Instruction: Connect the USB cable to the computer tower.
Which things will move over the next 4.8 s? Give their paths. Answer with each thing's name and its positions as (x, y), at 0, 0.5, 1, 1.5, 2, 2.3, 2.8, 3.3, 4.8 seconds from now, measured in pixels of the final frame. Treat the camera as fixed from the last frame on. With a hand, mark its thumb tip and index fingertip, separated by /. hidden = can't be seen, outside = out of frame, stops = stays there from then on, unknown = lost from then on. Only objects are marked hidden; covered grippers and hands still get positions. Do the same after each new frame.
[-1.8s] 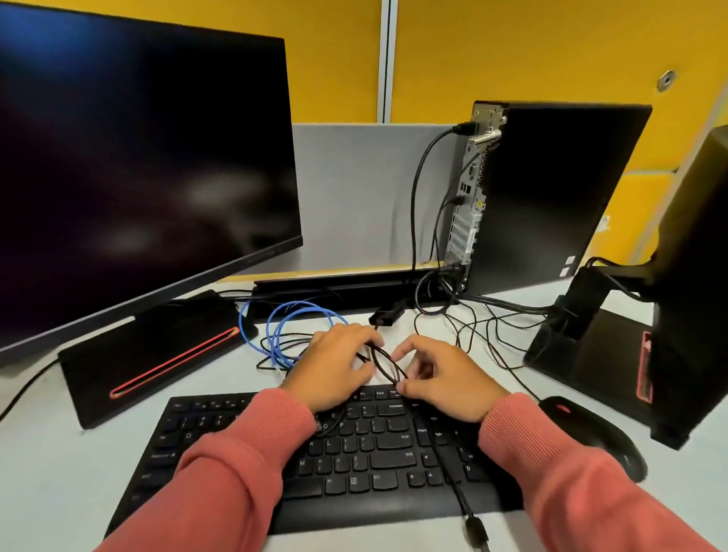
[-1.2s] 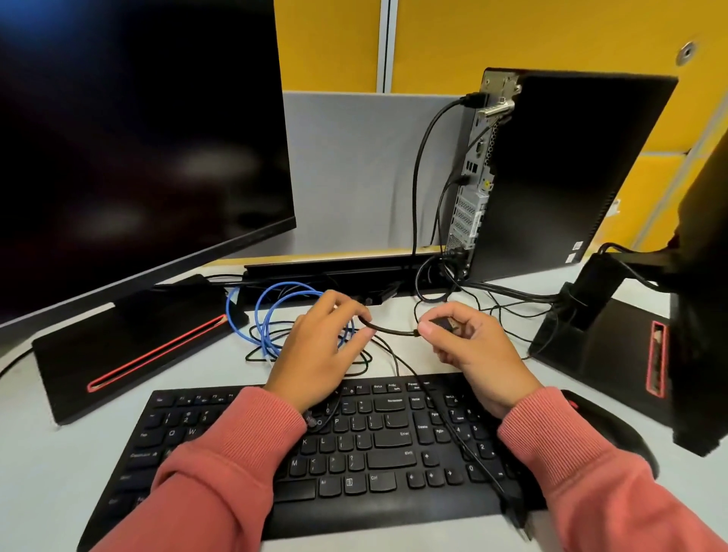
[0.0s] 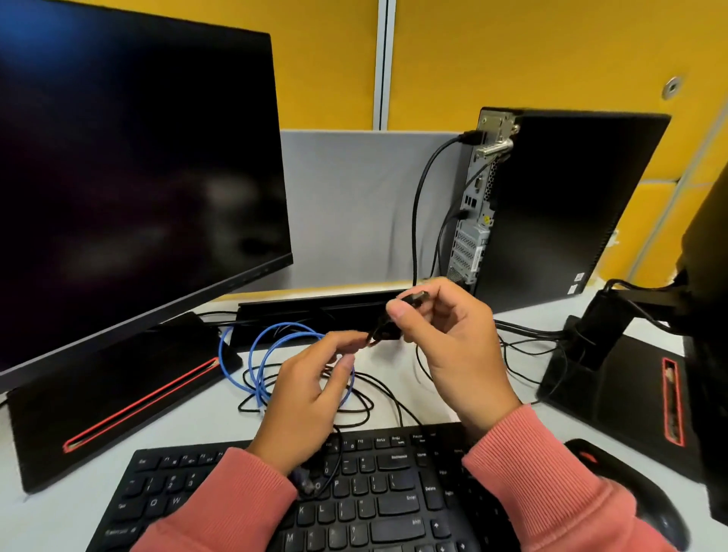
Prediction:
short black adapter cable: (371, 337) (417, 214) (428, 223) (411, 216) (387, 202) (381, 183) (393, 239) (417, 189) (415, 215)
left hand: (349, 353)/(367, 338) (418, 219)/(428, 192) (422, 216)/(430, 208) (420, 214)/(429, 208) (401, 182)/(411, 178) (388, 174)/(404, 162) (429, 148)/(441, 159) (441, 171)/(450, 160) (463, 161)/(457, 160)
right hand: (392, 303)/(400, 306) (446, 182)/(441, 201) (464, 203)/(449, 219) (439, 198)/(424, 219) (535, 111)/(544, 90) (526, 115)/(513, 108) (526, 120)/(517, 110) stops

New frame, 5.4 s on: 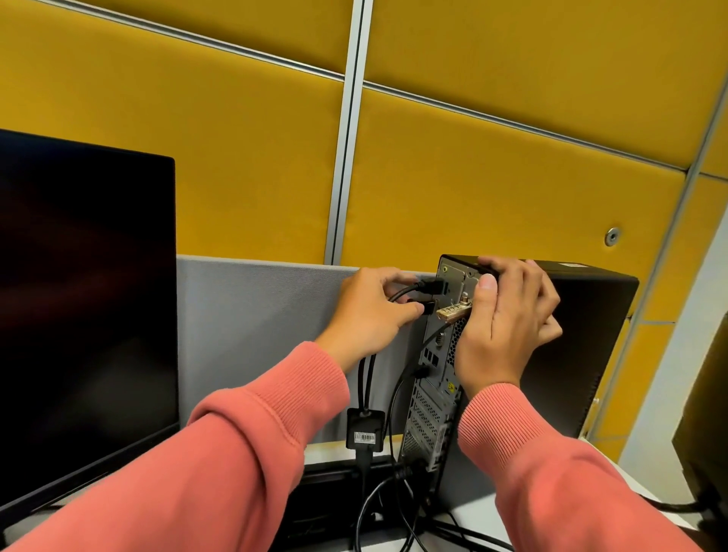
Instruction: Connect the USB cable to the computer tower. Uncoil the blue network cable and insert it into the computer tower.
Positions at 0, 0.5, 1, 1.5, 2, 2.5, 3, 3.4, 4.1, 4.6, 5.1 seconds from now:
short black adapter cable: (362, 366) (362, 392) (361, 379) (361, 382) (387, 332) (375, 364) stops
left hand: (421, 307)/(419, 288) (423, 303)/(414, 273) (424, 304)/(411, 308) (424, 304)/(412, 308) (400, 337)/(407, 295) outside/(332, 532) outside outside outside outside outside
right hand: (493, 279)/(482, 261) (493, 279)/(481, 263) (492, 278)/(481, 262) (492, 279)/(480, 263) (492, 277)/(482, 263) (415, 482)/(404, 434) outside outside outside (440, 446)/(399, 499) (413, 538)/(385, 526)

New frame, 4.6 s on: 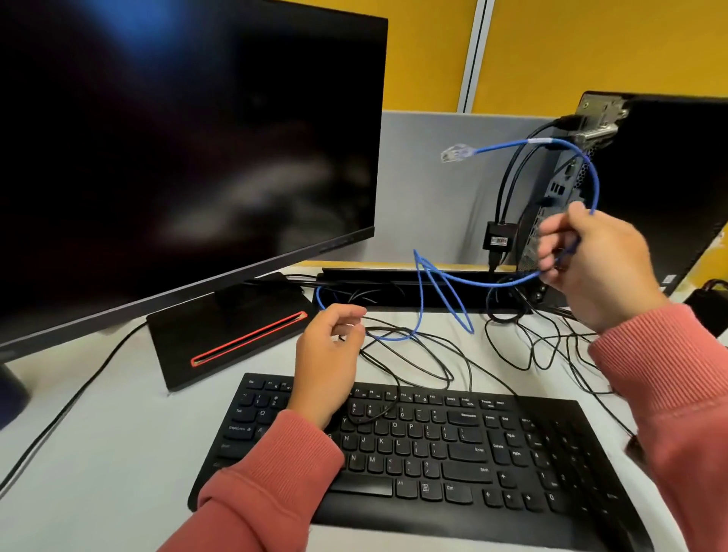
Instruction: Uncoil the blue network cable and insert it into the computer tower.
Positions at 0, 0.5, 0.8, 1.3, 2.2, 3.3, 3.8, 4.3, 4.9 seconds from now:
blue network cable: (446, 285) (456, 297) (433, 330) (412, 308) (458, 289) (540, 156) (633, 142) (549, 170) (502, 219)
left hand: (360, 324)/(369, 310) (357, 323)/(352, 297) (358, 320)/(351, 282) (358, 318)/(357, 275) (402, 321)/(415, 346) (474, 261)/(486, 286) (513, 95)/(535, 135) (513, 89)/(517, 117) (423, 110)/(447, 113)
right hand: (572, 205)/(543, 227) (540, 270)/(522, 264) (517, 316)/(524, 287) (401, 371)/(400, 342) (485, 215)/(459, 222) (555, 140)/(542, 162) (446, 251)/(406, 246) (543, 198)/(500, 207) (567, 280)/(561, 277)

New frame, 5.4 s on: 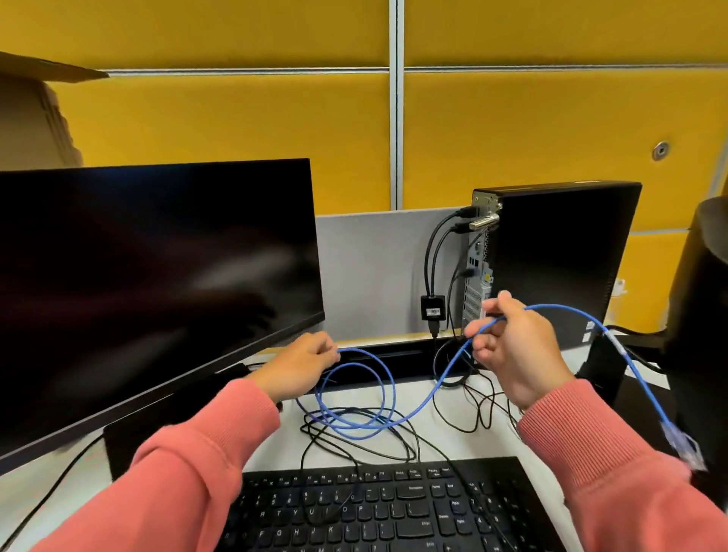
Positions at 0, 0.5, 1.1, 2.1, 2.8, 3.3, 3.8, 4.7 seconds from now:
blue network cable: (370, 404) (377, 416) (366, 318) (389, 349) (385, 353) (396, 361) (383, 358) (372, 341)
left hand: (338, 352)/(333, 362) (367, 369)/(356, 363) (336, 294)/(342, 296) (362, 369)/(362, 370) (365, 359)/(354, 354) (425, 274)/(424, 274) (372, 281)/(377, 293) (350, 306)/(360, 320)
right hand: (502, 292)/(483, 306) (455, 258)/(439, 269) (469, 242)/(452, 241) (414, 307)/(403, 312) (405, 337)/(400, 341) (405, 358)/(401, 363) (410, 390)/(397, 383) (369, 372)/(370, 371)

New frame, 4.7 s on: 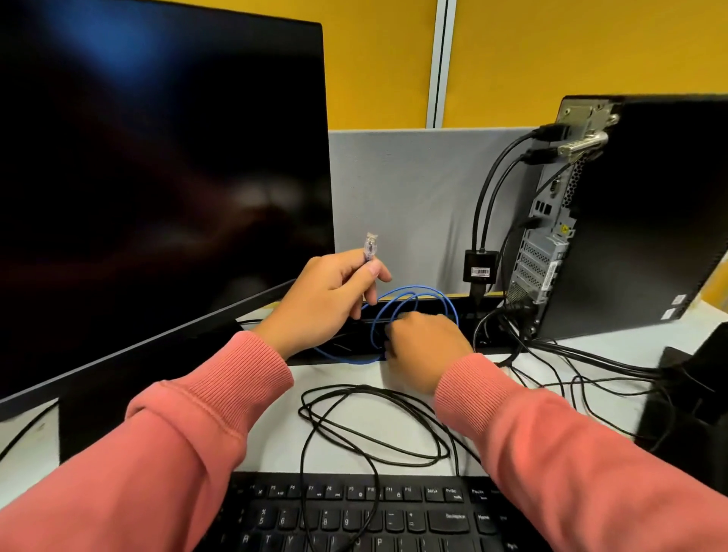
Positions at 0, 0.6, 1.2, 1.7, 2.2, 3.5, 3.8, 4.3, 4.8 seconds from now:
blue network cable: (398, 307) (410, 304) (403, 313) (428, 313) (451, 324) (455, 309) (462, 310) (461, 321) (460, 319)
left hand: (373, 261)/(386, 280) (373, 258)/(386, 278) (376, 252)/(394, 269) (420, 232)/(430, 240) (484, 240)/(496, 242) (517, 216)/(516, 220) (525, 209)/(517, 218) (516, 208)/(511, 218) (527, 200)/(512, 222)
right hand: (391, 345)/(392, 343) (397, 337)/(396, 336) (428, 343)/(422, 292) (455, 242)/(444, 216) (496, 220)/(495, 189) (641, 98)/(613, 101) stops

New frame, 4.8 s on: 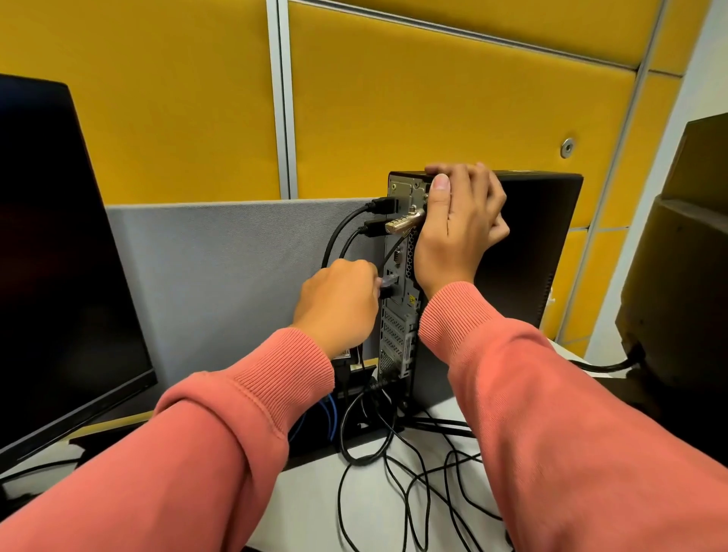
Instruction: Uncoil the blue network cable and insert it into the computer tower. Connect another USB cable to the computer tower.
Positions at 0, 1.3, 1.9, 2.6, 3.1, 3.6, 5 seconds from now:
blue network cable: (326, 410) (332, 420) (331, 416) (315, 392) (285, 403) stops
left hand: (374, 272)/(365, 295) (372, 280)/(376, 287) (362, 284)/(374, 283) (271, 353)/(322, 320) outside/(241, 539) outside/(135, 542) outside/(37, 510)
right hand: (446, 179)/(427, 175) (448, 180)/(426, 176) (448, 179)/(428, 177) (440, 223)/(450, 178) (323, 520)/(313, 525) outside outside/(234, 513)

